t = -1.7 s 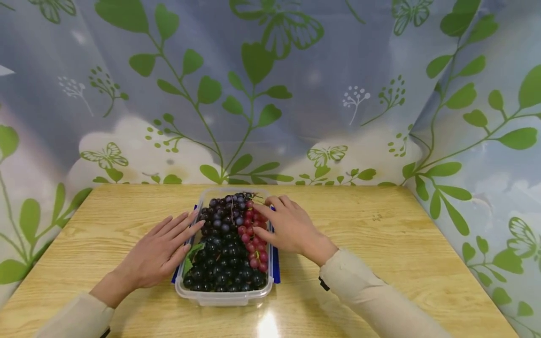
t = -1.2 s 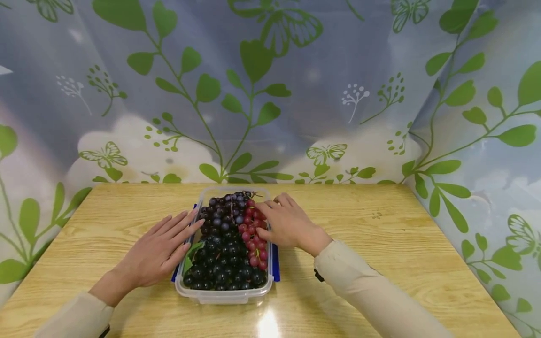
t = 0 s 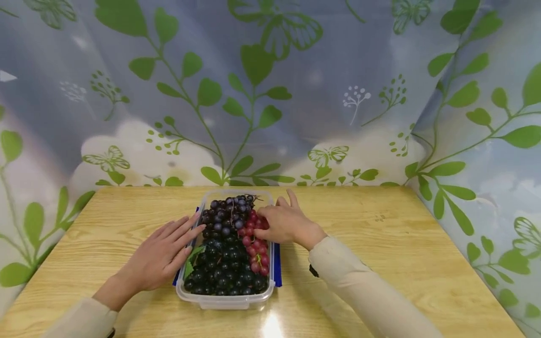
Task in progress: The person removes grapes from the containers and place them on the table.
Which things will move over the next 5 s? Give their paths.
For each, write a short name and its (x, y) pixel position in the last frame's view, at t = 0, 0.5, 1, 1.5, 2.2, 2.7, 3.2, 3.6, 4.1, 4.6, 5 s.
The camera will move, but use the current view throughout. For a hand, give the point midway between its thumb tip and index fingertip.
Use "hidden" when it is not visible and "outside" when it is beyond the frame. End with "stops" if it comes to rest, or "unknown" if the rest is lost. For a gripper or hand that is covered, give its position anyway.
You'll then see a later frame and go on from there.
bunch of light red grapes: (255, 240) (256, 240) (256, 231) (272, 212) (297, 225) (291, 236) (290, 239) (290, 239) (289, 240) (288, 240) (288, 246)
right hand: (255, 220) (256, 222) (258, 209) (275, 194) (299, 209) (291, 218) (288, 221) (288, 220) (287, 219) (291, 218) (288, 208)

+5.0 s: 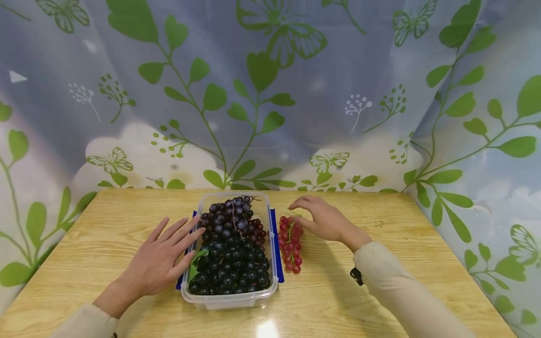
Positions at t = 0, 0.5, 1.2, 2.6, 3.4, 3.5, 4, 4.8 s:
bunch of dusty purple grapes: (226, 219) (226, 219) (226, 219) (226, 219) (222, 220) (222, 220) (224, 218) (237, 202)
right hand: (290, 212) (269, 208) (239, 214) (231, 217) (233, 217) (234, 217) (236, 213) (254, 195)

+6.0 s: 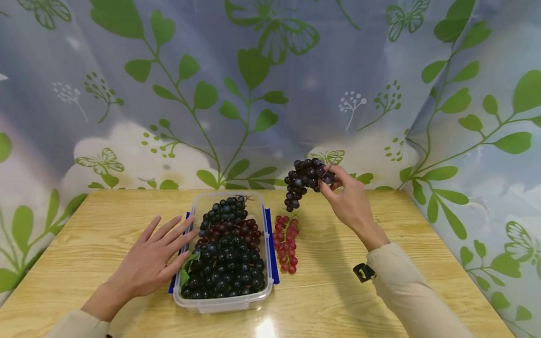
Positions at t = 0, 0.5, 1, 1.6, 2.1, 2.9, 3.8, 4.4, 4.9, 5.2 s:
bunch of dusty purple grapes: (304, 177) (320, 187) (318, 188) (316, 204) (314, 227) (310, 237) (311, 239) (305, 245) stops
right hand: (319, 175) (332, 185) (329, 188) (327, 208) (317, 233) (305, 257) (309, 255) (321, 235) (315, 221) (306, 218)

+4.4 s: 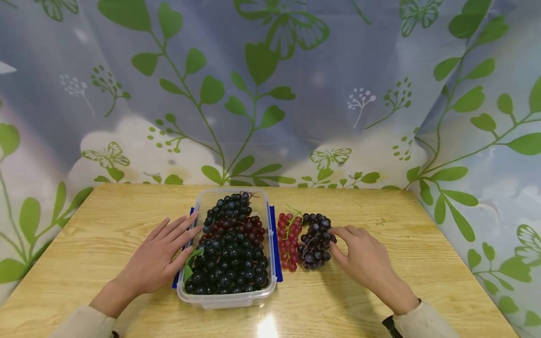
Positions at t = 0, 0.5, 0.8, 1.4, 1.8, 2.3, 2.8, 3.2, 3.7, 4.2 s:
small bunch of blue-black grapes: (228, 207) (228, 207) (228, 207) (228, 207) (228, 207) (228, 207) (228, 207) (228, 207) (228, 207) (216, 212)
right hand: (326, 234) (320, 220) (311, 217) (293, 206) (274, 199) (248, 200) (234, 209) (233, 209) (234, 208) (237, 207)

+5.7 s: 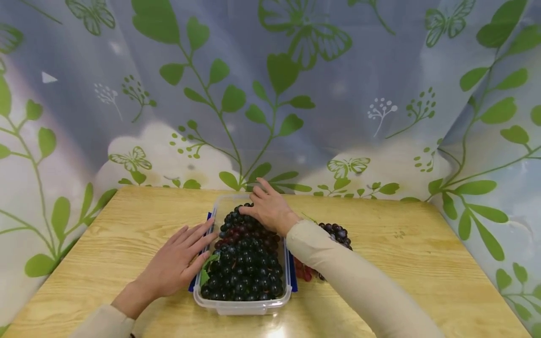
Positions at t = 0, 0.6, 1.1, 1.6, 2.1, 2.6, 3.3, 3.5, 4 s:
small bunch of blue-black grapes: (237, 218) (243, 216) (246, 212) (258, 201) (284, 188) (325, 185) (370, 210) (376, 219) (374, 241)
right hand: (252, 212) (256, 213) (257, 207) (266, 197) (290, 185) (330, 184) (374, 209) (380, 219) (373, 245)

